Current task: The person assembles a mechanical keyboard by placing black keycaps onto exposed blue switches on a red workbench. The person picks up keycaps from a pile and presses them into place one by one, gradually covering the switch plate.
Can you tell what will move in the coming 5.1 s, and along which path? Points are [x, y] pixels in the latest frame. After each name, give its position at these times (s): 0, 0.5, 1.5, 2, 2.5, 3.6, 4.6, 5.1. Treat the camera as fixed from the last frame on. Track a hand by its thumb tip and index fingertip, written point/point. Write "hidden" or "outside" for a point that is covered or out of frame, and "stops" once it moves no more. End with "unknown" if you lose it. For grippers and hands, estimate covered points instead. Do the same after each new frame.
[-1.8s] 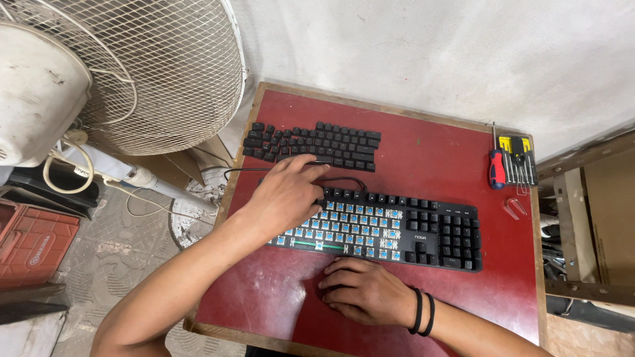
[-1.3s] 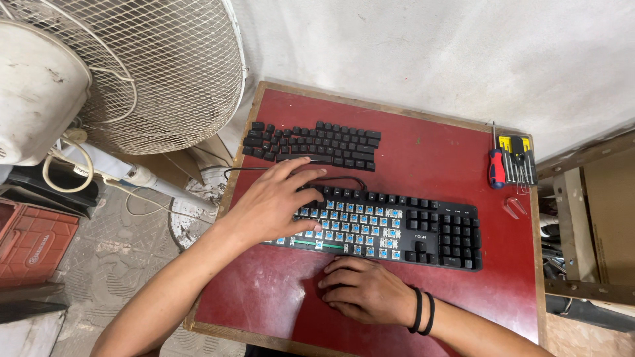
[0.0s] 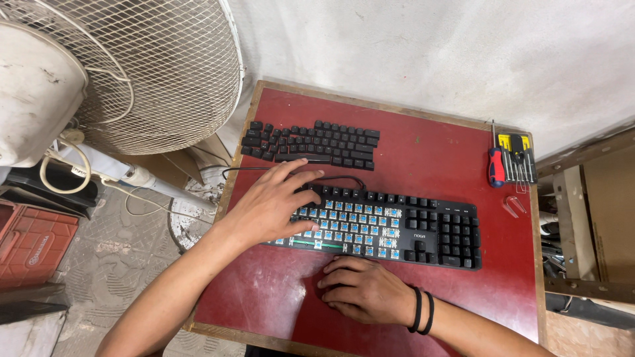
black keycap: [319, 124] [319, 124] [312, 115] [328, 167] [332, 204] hidden hidden hidden
left hand: [318, 229]/[316, 203] [317, 191]/[319, 171] [309, 120]/[308, 114] [321, 172]/[322, 162] [330, 207]/[327, 199] [308, 212]/[328, 204] [307, 208]/[328, 204] [312, 207]/[330, 203]

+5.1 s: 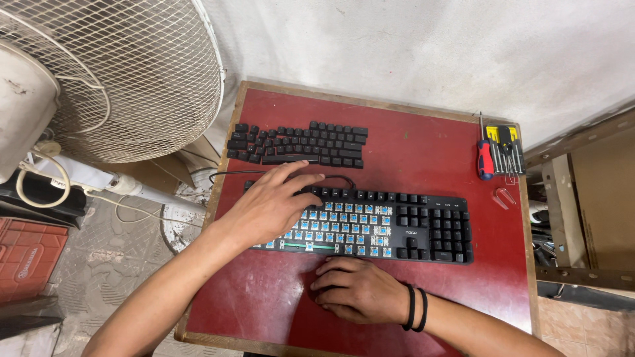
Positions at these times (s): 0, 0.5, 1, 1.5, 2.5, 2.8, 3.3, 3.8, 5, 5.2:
black keycap: [314, 125] [314, 125] [309, 115] [314, 122] [333, 205] hidden hidden hidden hidden hidden
left hand: [301, 210]/[318, 204] [291, 143]/[310, 126] [305, 116]/[304, 106] [314, 128]/[307, 116] [334, 208]/[327, 203] [330, 201]/[323, 207] [335, 207]/[332, 200] [325, 207]/[324, 207] [309, 205]/[328, 205] [314, 207]/[330, 206]

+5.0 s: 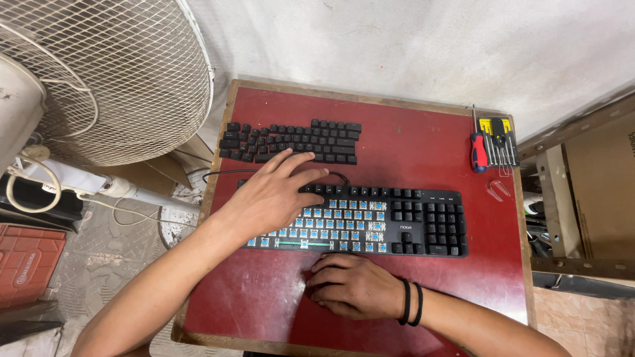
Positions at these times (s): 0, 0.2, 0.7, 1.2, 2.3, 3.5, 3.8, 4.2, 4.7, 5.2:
black keycap: [315, 123] [315, 123] [315, 123] [315, 123] [326, 161] [335, 194] [337, 202] hidden hidden hidden
left hand: [302, 202]/[321, 202] [306, 205]/[322, 203] [304, 201]/[319, 201] [295, 127]/[313, 120] [318, 168]/[319, 161] [334, 199]/[333, 197] [325, 228]/[328, 207] [326, 237]/[329, 206] [322, 237]/[330, 207] [328, 234]/[332, 206]

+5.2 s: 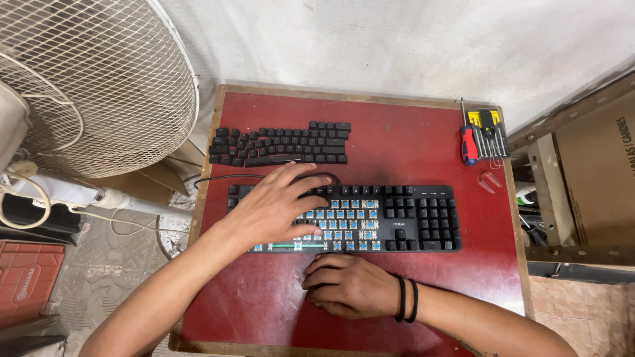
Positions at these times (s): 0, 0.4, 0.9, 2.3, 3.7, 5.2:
left hand: [321, 235]/[324, 206] [314, 174]/[317, 158] [296, 119]/[305, 116] [340, 205]/[329, 203] [330, 229]/[334, 203] [330, 230]/[334, 204]

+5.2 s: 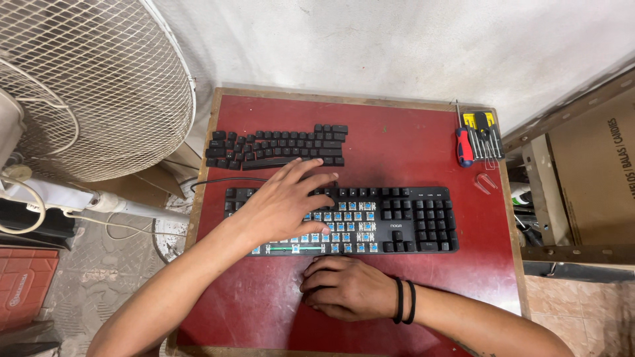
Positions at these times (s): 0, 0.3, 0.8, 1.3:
black keycap: [319, 128] [319, 128] [310, 118] [307, 118]
left hand: [326, 233]/[329, 206] [320, 165]/[324, 148] [300, 119]/[308, 120] [306, 121]/[299, 117]

